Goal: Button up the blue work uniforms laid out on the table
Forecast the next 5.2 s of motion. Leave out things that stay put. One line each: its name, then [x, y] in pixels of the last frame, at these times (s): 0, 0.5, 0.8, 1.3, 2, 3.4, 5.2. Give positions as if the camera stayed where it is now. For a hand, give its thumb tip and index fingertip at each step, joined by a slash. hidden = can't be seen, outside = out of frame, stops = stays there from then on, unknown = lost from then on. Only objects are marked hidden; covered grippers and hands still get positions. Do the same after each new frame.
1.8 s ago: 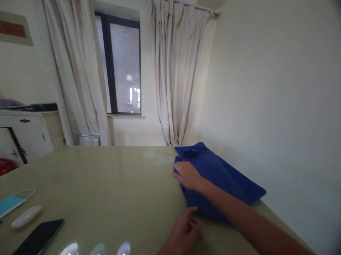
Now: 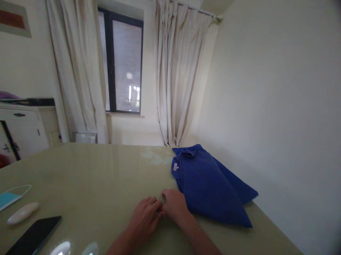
blue work shirt with neon reflective stripes: [208, 186] [208, 186] [208, 186] [208, 186] [208, 186] [195, 190] [161, 201]
left hand: [163, 214]/[162, 214] [167, 226]/[155, 226] [167, 227]/[154, 227] [165, 226]/[157, 223] [160, 224]/[158, 223] [171, 237]/[167, 200] [152, 209]/[151, 196]
right hand: [161, 206]/[162, 199] [156, 219]/[159, 197] [155, 220]/[159, 198] [156, 214]/[159, 198] [157, 213]/[159, 198] [173, 189]/[173, 187] [157, 209]/[156, 193]

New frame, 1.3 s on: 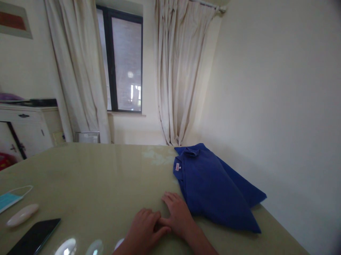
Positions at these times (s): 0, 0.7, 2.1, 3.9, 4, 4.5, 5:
blue work shirt with neon reflective stripes: [212, 187] [212, 187] [198, 193] [161, 204] [161, 204] [160, 200] [163, 202]
left hand: [166, 229]/[158, 225] [161, 226]/[159, 226] [173, 243]/[169, 202] [153, 212]/[152, 197] [154, 214]/[153, 194] [155, 204]/[144, 190] [156, 210]/[148, 188]
right hand: [157, 216]/[160, 199] [159, 216]/[160, 199] [175, 192]/[175, 189] [158, 213]/[156, 195] [158, 215]/[156, 194] [161, 214]/[161, 190] [158, 219]/[154, 201]

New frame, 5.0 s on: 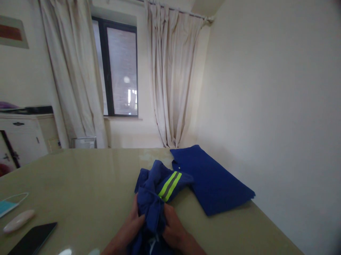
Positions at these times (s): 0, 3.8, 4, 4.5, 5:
blue work shirt with neon reflective stripes: [156, 202] [144, 202] [144, 195] [145, 188] [144, 188]
left hand: [150, 211]/[143, 191] outside/[145, 238] [157, 236]/[154, 203] [137, 198]/[141, 192] [131, 207]/[142, 199]
right hand: [151, 218]/[147, 202] [149, 202]/[147, 189] [152, 190]/[152, 177] [147, 212]/[148, 199] [167, 211]/[163, 191]

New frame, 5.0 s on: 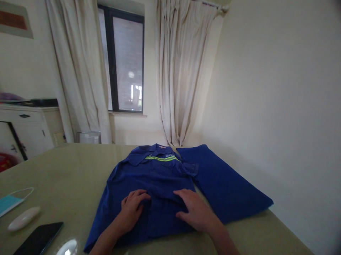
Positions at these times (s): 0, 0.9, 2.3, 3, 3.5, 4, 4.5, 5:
blue work shirt with neon reflective stripes: [152, 187] [151, 192] [151, 196] [153, 198] [153, 195] [154, 197] [156, 203] [155, 200]
left hand: [138, 205]/[150, 197] [155, 212]/[148, 221] [154, 202]/[151, 196] [156, 207]/[154, 207] [157, 206]/[155, 209] [155, 209]/[156, 208] [158, 209]/[156, 212] [150, 214]/[156, 213]
right hand: [177, 214]/[172, 192] [155, 225]/[154, 228] [151, 233]/[148, 230] [159, 216]/[155, 214] [159, 213]/[156, 216] [159, 213]/[157, 217] [158, 213]/[159, 218] [163, 210]/[155, 209]

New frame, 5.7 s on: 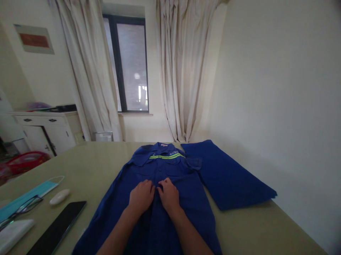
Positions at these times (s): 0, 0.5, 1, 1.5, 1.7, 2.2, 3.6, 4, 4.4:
blue work shirt with neon reflective stripes: [157, 190] [158, 189] [159, 191] [160, 189] [159, 191] [155, 198] [157, 191] stops
left hand: [152, 187]/[153, 190] [156, 179]/[157, 181] [158, 180]/[159, 182] [160, 178]/[161, 182] [157, 177]/[161, 180] [150, 185]/[153, 192] [154, 174]/[157, 178] [153, 165]/[153, 167] [155, 165]/[156, 165]
right hand: [160, 188]/[158, 185] [160, 183]/[158, 185] [161, 183]/[159, 185] [163, 183]/[162, 185] [162, 183]/[162, 174] [158, 183]/[158, 181] [160, 167]/[159, 164] [157, 168]/[157, 168] [158, 167]/[157, 166]

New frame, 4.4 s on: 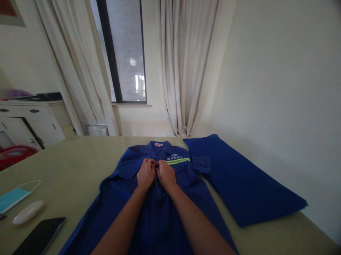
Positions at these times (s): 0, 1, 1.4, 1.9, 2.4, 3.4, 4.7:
left hand: [154, 164]/[155, 164] [154, 164]/[156, 163] [154, 163]/[155, 163] [154, 163]/[155, 163] [153, 163]/[155, 163] [156, 164]/[158, 164] [152, 173]/[156, 168]

